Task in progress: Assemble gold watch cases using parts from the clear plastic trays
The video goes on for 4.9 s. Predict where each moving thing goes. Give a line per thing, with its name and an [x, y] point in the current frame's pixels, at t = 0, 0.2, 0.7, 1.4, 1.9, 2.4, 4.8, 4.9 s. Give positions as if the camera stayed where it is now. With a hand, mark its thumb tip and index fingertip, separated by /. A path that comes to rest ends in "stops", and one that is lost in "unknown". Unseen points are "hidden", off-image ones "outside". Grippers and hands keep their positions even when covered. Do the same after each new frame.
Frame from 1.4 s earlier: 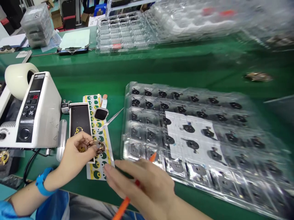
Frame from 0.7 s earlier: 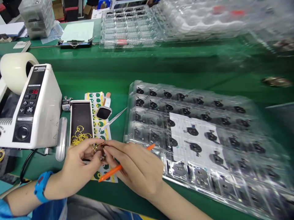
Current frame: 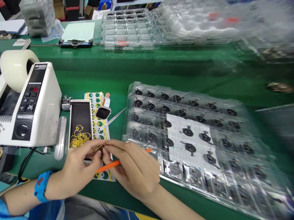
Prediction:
orange plastic stick: [123, 161] [124, 162] [125, 164] [125, 164] [125, 165] [147, 162] hidden [131, 154]
gold watch case: [97, 149] [98, 149] [99, 149] [99, 151] [99, 150] [96, 154] hidden [106, 157]
left hand: [99, 152]/[106, 143] [98, 153]/[106, 144] [98, 153]/[108, 143] [97, 153]/[108, 144] [98, 154]/[109, 145] [103, 151]/[97, 149] [22, 171]/[19, 194] [54, 172]/[50, 194]
right hand: [108, 150]/[104, 149] [107, 149]/[105, 149] [108, 152]/[105, 149] [108, 155]/[105, 150] [108, 153]/[105, 149] [119, 146]/[115, 149] unknown

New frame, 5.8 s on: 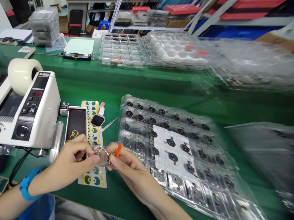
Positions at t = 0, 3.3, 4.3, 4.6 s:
orange plastic stick: [119, 150] hidden [98, 168] [102, 172]
gold watch case: [101, 156] [156, 98] stops
gold watch case: hidden [27, 162] [85, 140] [83, 138]
left hand: [98, 155]/[89, 166] [27, 147]/[28, 140] [85, 136]/[91, 128] [85, 138]/[88, 130]

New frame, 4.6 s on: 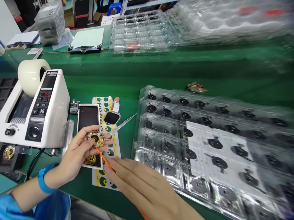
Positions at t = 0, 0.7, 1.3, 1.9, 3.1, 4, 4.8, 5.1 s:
orange plastic stick: [119, 177] [117, 182] [123, 174] [128, 166] [213, 153] [132, 157] [172, 164] [151, 157]
gold watch case: [96, 139] [102, 146] [95, 156] [106, 157] [87, 136] [103, 147] [106, 150] [109, 151]
round black and gray watch part: hidden hidden hidden hidden [174, 141] [108, 149] [106, 149] [111, 153]
left hand: [98, 139]/[101, 129] [108, 144]/[109, 135] [104, 158]/[110, 153] [107, 165]/[116, 144] [92, 141]/[87, 126] [112, 163]/[110, 165] [105, 155]/[111, 134] [105, 157]/[112, 136]
right hand: [122, 182]/[105, 171] [117, 176]/[101, 161] unknown

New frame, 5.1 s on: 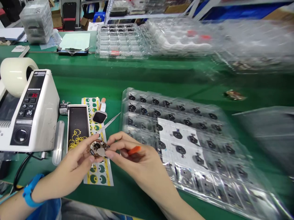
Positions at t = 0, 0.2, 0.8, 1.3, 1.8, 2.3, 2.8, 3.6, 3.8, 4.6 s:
orange plastic stick: [133, 151] [131, 150] [122, 154] [114, 156] [127, 185] [120, 172] [118, 170] [138, 185] [130, 186] [119, 173]
gold watch case: [98, 150] [99, 150] [97, 150] [96, 151] [94, 155] [94, 152] [93, 152] [94, 159] [97, 155] [94, 155]
left hand: [95, 155]/[101, 134] [93, 156]/[100, 136] [97, 157]/[102, 140] [99, 150]/[100, 146] [103, 160]/[92, 155] [98, 154]/[101, 149] [94, 155]/[100, 147] [103, 158]/[93, 155] [103, 153]/[92, 151] [95, 158]/[100, 151]
right hand: [105, 148]/[108, 158] [104, 147]/[105, 157] [103, 146]/[103, 155] [103, 146]/[103, 154] [103, 165]/[96, 162] [102, 156]/[99, 153] [100, 155]/[98, 152] [110, 157]/[106, 159] [107, 160]/[104, 157] [103, 161]/[98, 156]

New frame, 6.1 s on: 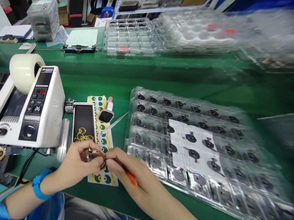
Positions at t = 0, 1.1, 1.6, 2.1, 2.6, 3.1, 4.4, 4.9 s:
orange plastic stick: [128, 175] [126, 167] [125, 160] [124, 153] [126, 150] [124, 152] hidden [138, 70]
gold watch case: [96, 158] [107, 151] [107, 152] [106, 152] [104, 153] [105, 158] hidden [121, 87]
left hand: [111, 161]/[101, 158] [101, 160]/[109, 149] [6, 157]/[28, 155] [38, 168]/[41, 186] [104, 153]/[97, 168] [105, 155]/[102, 168] [68, 182]/[69, 160] outside
right hand: [108, 159]/[111, 173] [106, 153]/[107, 164] unknown

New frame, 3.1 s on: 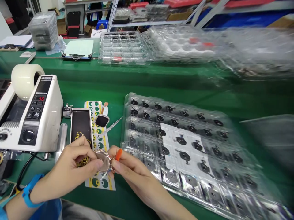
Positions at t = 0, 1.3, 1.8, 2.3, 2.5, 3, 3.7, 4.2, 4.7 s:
orange plastic stick: [119, 155] hidden [129, 80] [148, 147] [162, 149] [140, 176] [145, 178] [149, 157] [165, 149]
gold watch case: [103, 162] hidden [115, 93] stops
gold watch case: outside outside outside [76, 181] [92, 143] [93, 142] [93, 146] [103, 167] [101, 163]
left hand: [101, 158]/[98, 171] [66, 185]/[67, 163] outside [72, 176]/[80, 164] [97, 140]/[97, 129] [91, 145]/[96, 132] [93, 150]/[98, 134] [100, 167]/[118, 159] [110, 168]/[112, 159]

